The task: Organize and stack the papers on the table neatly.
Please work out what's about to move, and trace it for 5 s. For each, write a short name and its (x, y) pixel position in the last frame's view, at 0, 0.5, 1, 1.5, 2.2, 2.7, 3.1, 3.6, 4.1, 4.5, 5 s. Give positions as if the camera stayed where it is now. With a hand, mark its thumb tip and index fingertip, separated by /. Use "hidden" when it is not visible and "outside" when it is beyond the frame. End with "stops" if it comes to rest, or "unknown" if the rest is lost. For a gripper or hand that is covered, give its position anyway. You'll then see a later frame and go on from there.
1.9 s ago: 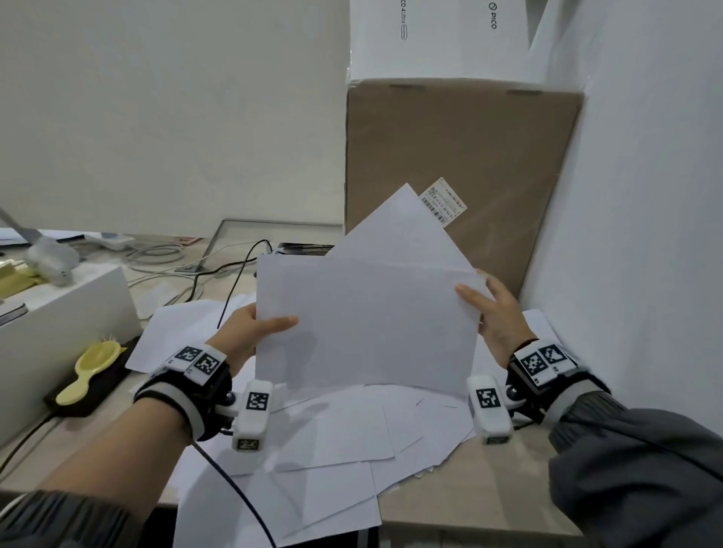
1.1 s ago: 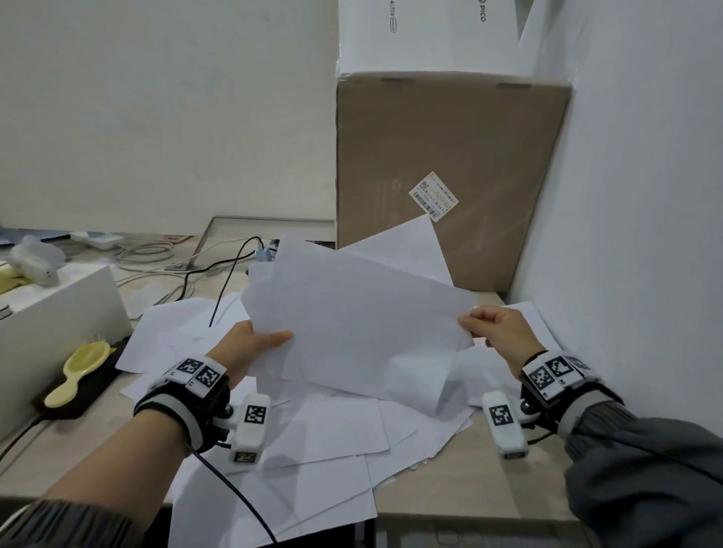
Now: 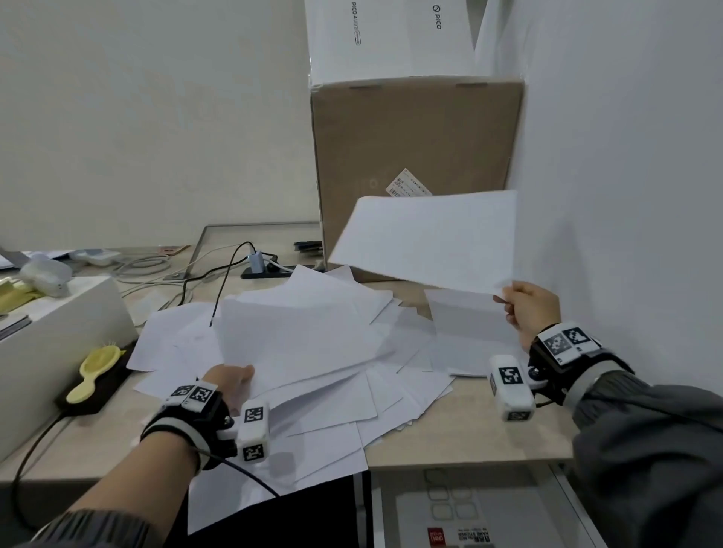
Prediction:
bunch of white paper sheets: (299, 337) (341, 362) (335, 324) (335, 338) (504, 306) (456, 310) stops
bunch of white paper sheets: hidden hidden hidden hidden (295, 338) (295, 338) (287, 351) (310, 341) (307, 314) (303, 293) (320, 291)
left hand: (254, 372)/(247, 378) (257, 338)/(289, 363) (279, 342)/(286, 336) (299, 349)/(295, 341) (323, 346)/(326, 339) (247, 373)/(238, 364) (239, 376)/(209, 375) (266, 345)/(260, 357) (267, 330)/(266, 337) (261, 318)/(264, 311) (285, 342)/(286, 332)
right hand: (507, 292)/(504, 282) (446, 357)/(438, 363) (412, 335)/(428, 320) (400, 331)/(401, 325) (529, 339)/(532, 348) (454, 349)/(460, 340) (379, 387)/(396, 356) (380, 388)/(390, 356) (382, 387)/(393, 355) (391, 340)/(392, 348) (400, 348)/(396, 352)

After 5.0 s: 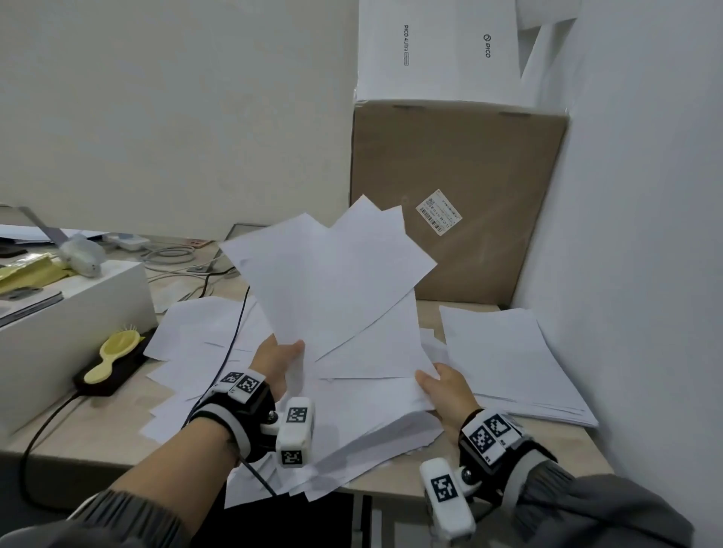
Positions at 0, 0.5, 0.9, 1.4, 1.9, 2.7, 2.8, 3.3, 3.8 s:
bunch of white paper sheets: (345, 303) (358, 331) (351, 341) (335, 355) (349, 242) (334, 288) (335, 300) (333, 293) (407, 311)
left hand: (301, 349)/(302, 338) (309, 367)/(314, 360) (276, 355)/(282, 356) (294, 368)/(293, 362) (309, 279)/(306, 261) (309, 258)/(300, 245) (307, 271)/(302, 257) (305, 268)/(303, 259) (337, 284)/(336, 279)
right hand: (417, 370)/(411, 374) (443, 332)/(444, 340) (466, 318)/(466, 325) (407, 340)/(418, 330) (407, 252)/(404, 246) (385, 278)/(398, 267) (383, 294)/(387, 287) (369, 312)/(370, 289) (466, 352)/(458, 344)

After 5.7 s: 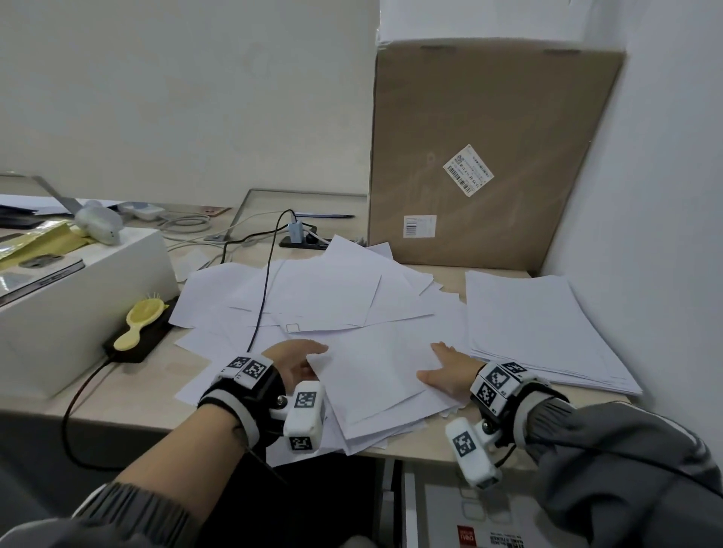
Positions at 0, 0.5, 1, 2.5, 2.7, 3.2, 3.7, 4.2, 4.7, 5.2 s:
bunch of white paper sheets: (367, 356) (362, 348) (342, 340) (357, 309) (358, 316) (357, 292) (369, 216) (375, 230) (369, 224) (362, 268)
left hand: (322, 356)/(323, 361) (314, 350)/(306, 341) (310, 354)/(313, 341) (307, 335)/(312, 317) (305, 342)/(310, 326) (307, 297)/(307, 288) (326, 252)/(324, 242) (325, 234)/(325, 229) (324, 241)/(320, 238) (335, 264)/(328, 258)
right hand: (417, 371)/(435, 344) (398, 331)/(400, 312) (360, 319)/(344, 290) (431, 313)/(445, 308) (405, 320)/(414, 330) (414, 318)/(405, 301) (411, 270)/(407, 257) (404, 261)/(409, 247) (407, 222)/(408, 217) (392, 275)/(400, 257)

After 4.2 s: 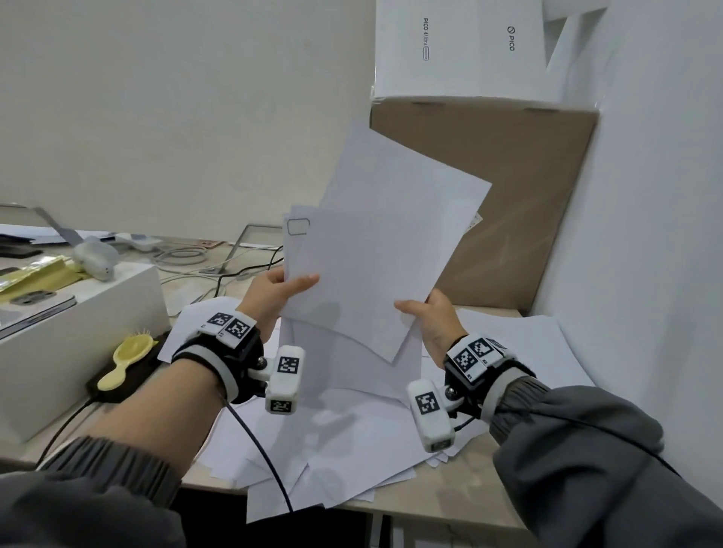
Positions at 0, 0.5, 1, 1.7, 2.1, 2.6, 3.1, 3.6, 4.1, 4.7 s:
bunch of white paper sheets: (367, 271) (361, 265) (354, 308) (432, 323) (524, 362) (519, 352) stops
bunch of white paper sheets: hidden hidden hidden hidden (340, 323) (340, 323) (340, 323) (342, 323) (348, 329) (373, 334)
left hand: (316, 277)/(317, 271) (315, 285)/(312, 280) (326, 306)/(320, 299) (376, 321)/(380, 321) (343, 371)/(348, 367) (304, 388)/(270, 374) (321, 369)/(302, 350) (322, 352)/(302, 328) (335, 364)/(320, 343) (300, 358)/(285, 353)
right hand: (394, 305)/(399, 291) (397, 267)/(398, 261) (382, 318)/(390, 298) (519, 377)/(510, 383) (581, 401)/(586, 394) (430, 401)/(447, 370) (420, 411)/(439, 372) (415, 343)/(429, 339) (403, 338)/(412, 340) (439, 368)/(442, 361)

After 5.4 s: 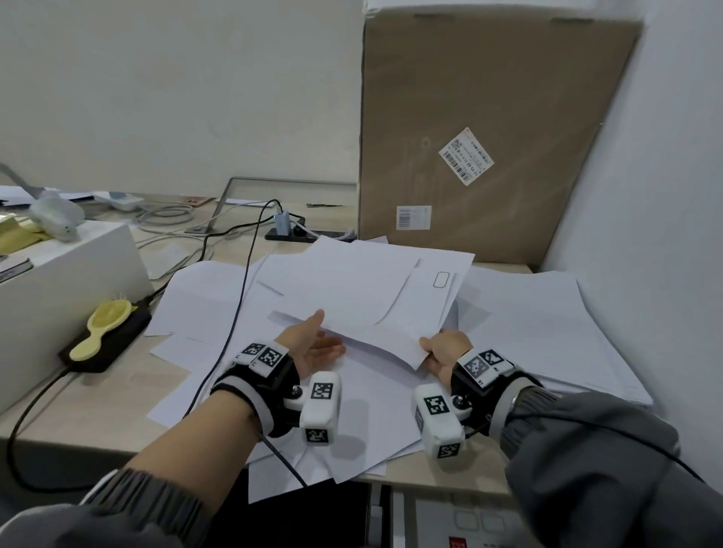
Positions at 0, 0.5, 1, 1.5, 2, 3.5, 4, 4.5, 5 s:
bunch of white paper sheets: (364, 294) (357, 295) (365, 252) (377, 272) (390, 256) (532, 324) stops
bunch of white paper sheets: hidden hidden hidden hidden hidden (342, 351) (350, 346) (360, 346) (362, 350)
left hand: (326, 312)/(332, 336) (319, 314)/(318, 306) (307, 269)/(314, 259) (337, 264)/(338, 249) (362, 284)/(353, 283) (242, 348)/(224, 353) (310, 339)/(284, 345) (320, 332)/(306, 342) (315, 357)/(296, 359)
right hand: (422, 345)/(425, 340) (412, 353)/(410, 340) (429, 266)/(421, 262) (412, 277)/(413, 265) (451, 341)/(444, 331) (412, 386)/(432, 344) (412, 390)/(433, 341) (413, 392)/(433, 342) (408, 388)/(424, 354)

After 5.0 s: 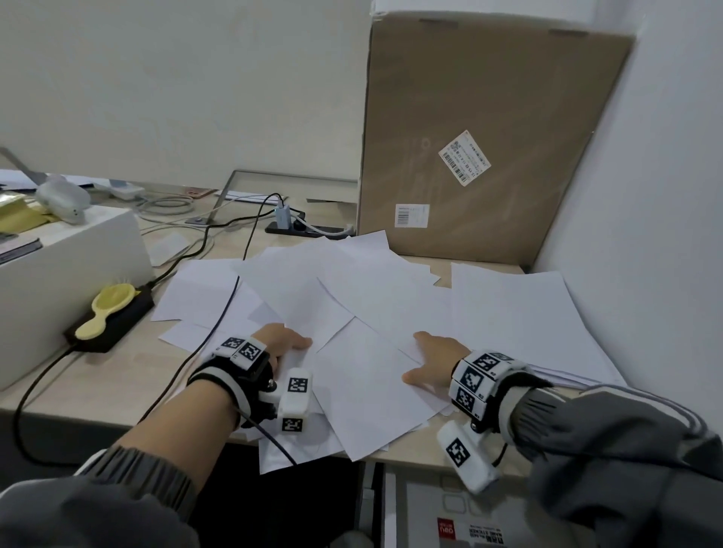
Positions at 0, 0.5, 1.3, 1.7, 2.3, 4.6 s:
bunch of white paper sheets: (359, 339) (347, 330) (335, 315) (365, 323) (357, 325) (366, 344)
left hand: (313, 345)/(295, 347) (289, 319)/(300, 336) (306, 331)/(310, 348) (311, 307)/(306, 317) (292, 340)/(292, 346) (279, 358)/(291, 355)
right hand: (403, 375)/(418, 345) (422, 349)/(421, 341) (342, 318)/(344, 314) (410, 390)/(404, 353) (412, 402)/(414, 348) (435, 381)/(432, 372)

